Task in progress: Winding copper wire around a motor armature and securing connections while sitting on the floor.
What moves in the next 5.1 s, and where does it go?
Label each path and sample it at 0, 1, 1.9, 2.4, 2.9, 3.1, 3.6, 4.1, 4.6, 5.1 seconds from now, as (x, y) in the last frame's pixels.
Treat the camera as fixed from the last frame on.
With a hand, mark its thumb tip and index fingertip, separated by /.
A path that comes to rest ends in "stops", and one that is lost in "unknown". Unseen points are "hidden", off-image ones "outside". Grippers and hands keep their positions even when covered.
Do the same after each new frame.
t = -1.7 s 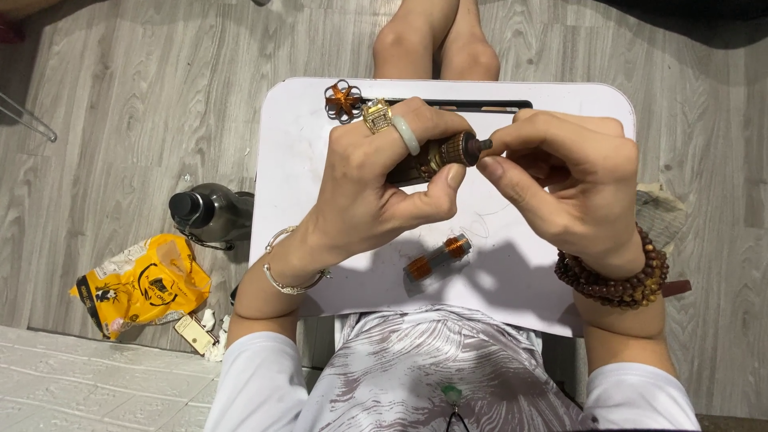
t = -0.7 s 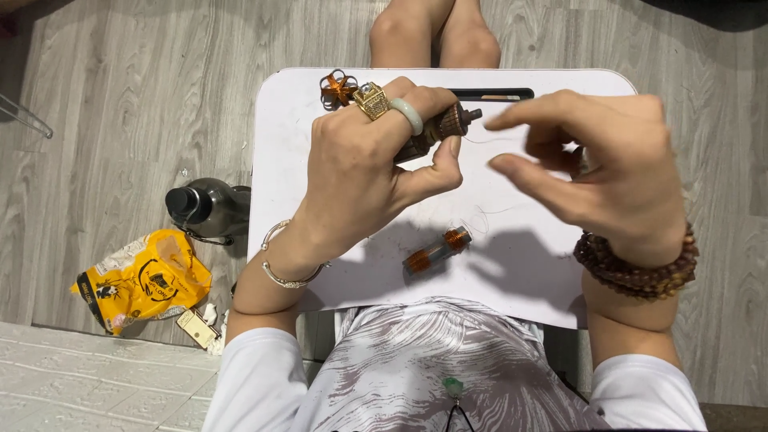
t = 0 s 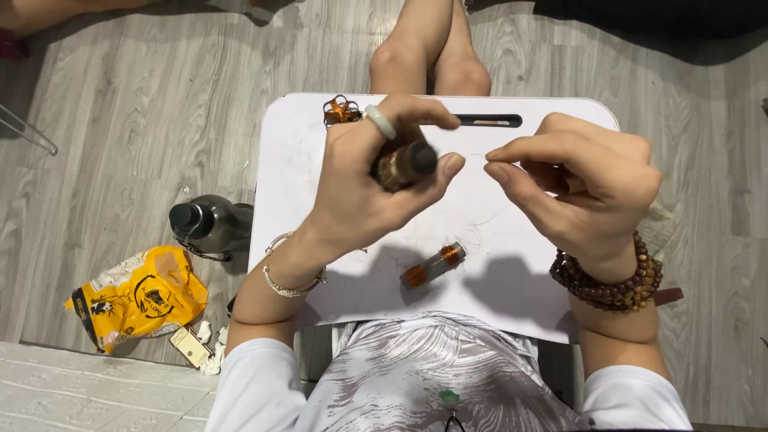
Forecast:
dark motor armature with commutator: (398, 169) (405, 163) (402, 187) (417, 184) (425, 203) (431, 206) (450, 209) (452, 210) (463, 209) (461, 208)
thin copper wire strand: (484, 156) (494, 145) (500, 191) (510, 200) (505, 218) (500, 218) (496, 215) stops
left hand: (461, 166)/(452, 126) (468, 155)/(458, 113) (465, 192)/(452, 158) (451, 203)/(467, 158) (447, 213)/(459, 174) (448, 212)/(462, 176) (450, 211)/(462, 178) (448, 213)/(467, 178) (450, 216)/(465, 183) (457, 215)/(458, 186)
right hand: (485, 167)/(502, 159) (504, 144)/(514, 139) (503, 198)/(520, 190) (511, 201)/(525, 198) (508, 226)/(519, 215) (499, 224)/(512, 216) (503, 226)/(509, 211) (499, 226)/(505, 211) stops

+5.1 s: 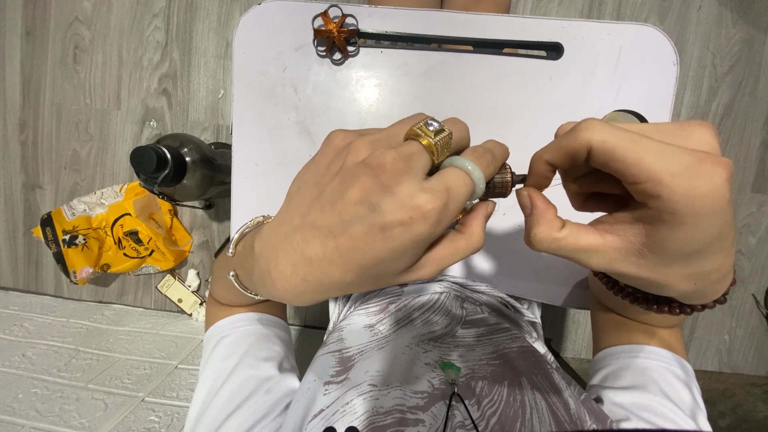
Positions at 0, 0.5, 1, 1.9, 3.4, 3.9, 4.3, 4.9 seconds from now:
dark motor armature with commutator: (486, 186) (490, 181) (481, 172) (444, 177) (429, 158) (443, 165) (450, 164) (454, 167)
thin copper wire strand: (520, 188) (519, 189) (523, 175) (528, 158) (523, 146) (516, 161) (517, 155) (510, 161)
left hand: (481, 197)/(485, 154) (491, 187)/(474, 168) (479, 178)/(490, 130) (499, 189)/(524, 154) (460, 173)/(512, 108) (469, 175)/(501, 101) (471, 169)/(502, 99) (475, 170)/(496, 105)
right hand: (526, 205)/(538, 183) (527, 205)/(541, 184) (534, 190)/(542, 168) (527, 169)/(524, 165) (536, 160)/(548, 141) (522, 169)/(532, 159) (524, 158)/(533, 154) (514, 162)/(523, 166)

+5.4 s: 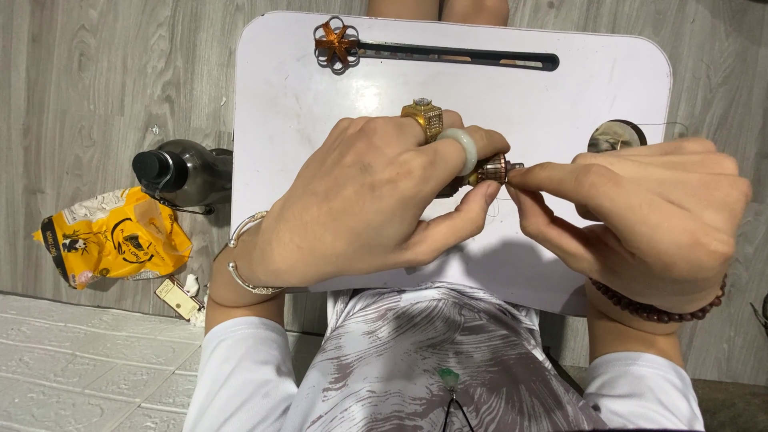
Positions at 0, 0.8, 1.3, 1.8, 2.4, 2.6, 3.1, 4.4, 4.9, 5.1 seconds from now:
dark motor armature with commutator: (456, 182) (459, 170) (459, 169) (461, 158) (452, 153) (451, 158) (439, 176) (501, 105) (497, 113) (507, 119)
thin copper wire strand: (505, 182) (523, 176) (524, 170) (526, 163) (509, 158) (510, 155) (518, 146) (515, 119) (519, 134) (525, 130)
left hand: (488, 183)/(490, 151) (493, 180)/(505, 137) (492, 172)/(499, 134) (499, 164)/(502, 124) (493, 158)/(503, 115) (491, 168)/(506, 123) (485, 195)/(503, 158) (498, 98)/(488, 68) (498, 113)/(503, 69) (502, 114)/(504, 76)
right hand: (503, 180)/(519, 186) (518, 174)/(538, 173) (519, 163)/(542, 165) (529, 159)/(551, 156) (517, 158)/(526, 161) (513, 157)/(529, 158) (521, 151)/(527, 146) (525, 119)/(534, 119) (525, 139)/(538, 138) (529, 133)/(540, 123)

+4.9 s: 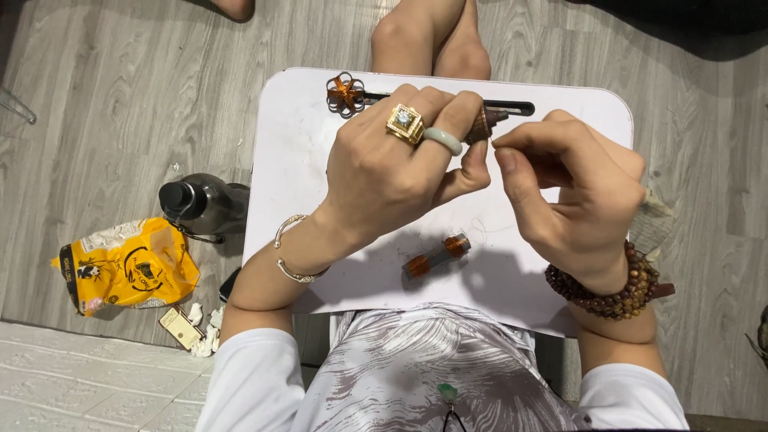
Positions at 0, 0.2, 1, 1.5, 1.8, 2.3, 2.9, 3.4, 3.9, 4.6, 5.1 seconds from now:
dark motor armature with commutator: (474, 126) (482, 131) (436, 147) (432, 152) (430, 153) (431, 164) (472, 172) (486, 150) (480, 134) (475, 132) (443, 152)
thin copper wire strand: (493, 145) (498, 143) (483, 150) (481, 152) (482, 153) (485, 153) (486, 149) (489, 139) (496, 147) (499, 152) (488, 160)
left hand: (476, 128)/(475, 93) (479, 129)/(477, 99) (468, 155)/(475, 123) (464, 166)/(475, 127) (461, 172)/(475, 134) (459, 181)/(470, 149) (482, 185)/(452, 167) (479, 156)/(461, 134) (476, 128)/(471, 106) (482, 132)/(479, 95) (473, 161)/(482, 116)
right hand: (499, 150)/(507, 147) (502, 146)/(508, 136) (482, 156)/(500, 133) (485, 160)/(489, 152) (489, 156)/(493, 151) (486, 157)/(492, 151) (493, 148)/(501, 140) (501, 133)/(504, 130) (509, 142)/(514, 143) (508, 148)/(516, 148) (496, 162)/(501, 157)

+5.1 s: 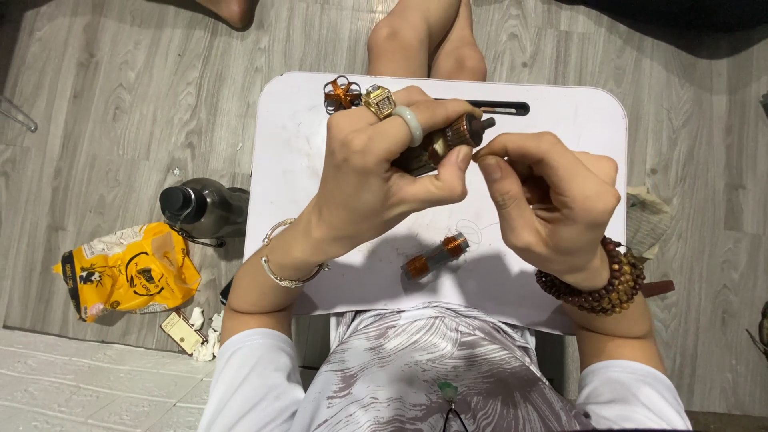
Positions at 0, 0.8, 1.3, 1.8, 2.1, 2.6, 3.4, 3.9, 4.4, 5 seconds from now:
dark motor armature with commutator: (431, 149) (430, 152) (428, 154) (432, 144) (428, 146) (430, 142) (428, 147) (432, 157) (420, 139) (413, 157)
thin copper wire strand: (475, 157) (472, 160) (479, 159) (479, 149) (480, 147) (478, 146) (474, 152) (488, 151) (491, 142) (504, 157)
left hand: (460, 157)/(466, 113) (460, 167)/(477, 114) (457, 167)/(487, 126) (459, 151)/(489, 127) (461, 146)/(504, 104) (460, 151)/(503, 111) (457, 168)/(493, 129) (468, 165)/(502, 106) (457, 156)/(469, 103) (470, 170)/(470, 111)
right hand: (484, 159)/(487, 153) (479, 164)/(479, 156) (485, 160)/(486, 156) (481, 151)/(487, 150) (483, 149)/(490, 154) (482, 149)/(489, 154) (475, 155)/(483, 158) (494, 143)/(485, 154) (508, 139)/(501, 141) (516, 143)/(519, 139)

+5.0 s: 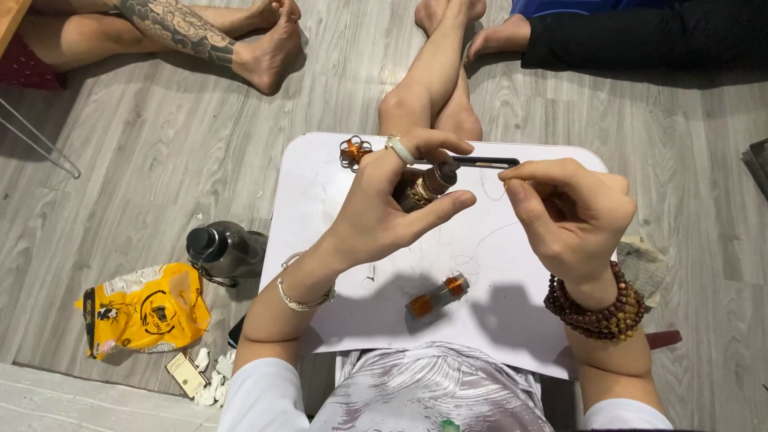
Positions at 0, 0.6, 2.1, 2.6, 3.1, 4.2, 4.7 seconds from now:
dark motor armature with commutator: (420, 191) (422, 193) (435, 210) (437, 219) stops
thin copper wire strand: (499, 192) (499, 205) (489, 203) (498, 199) (497, 197) (479, 209) (483, 207)
left hand: (469, 202)/(468, 153) (468, 204)/(474, 197) (459, 211)/(483, 150) (475, 238)/(482, 152) (454, 215)/(480, 154) (457, 216)/(480, 158) (454, 226)/(481, 157)
right hand: (508, 180)/(511, 176) (499, 176)/(504, 174) (485, 202)/(496, 201) (502, 189)/(495, 199) (496, 191)/(492, 199) (477, 206)/(482, 212) (491, 202)/(481, 218)

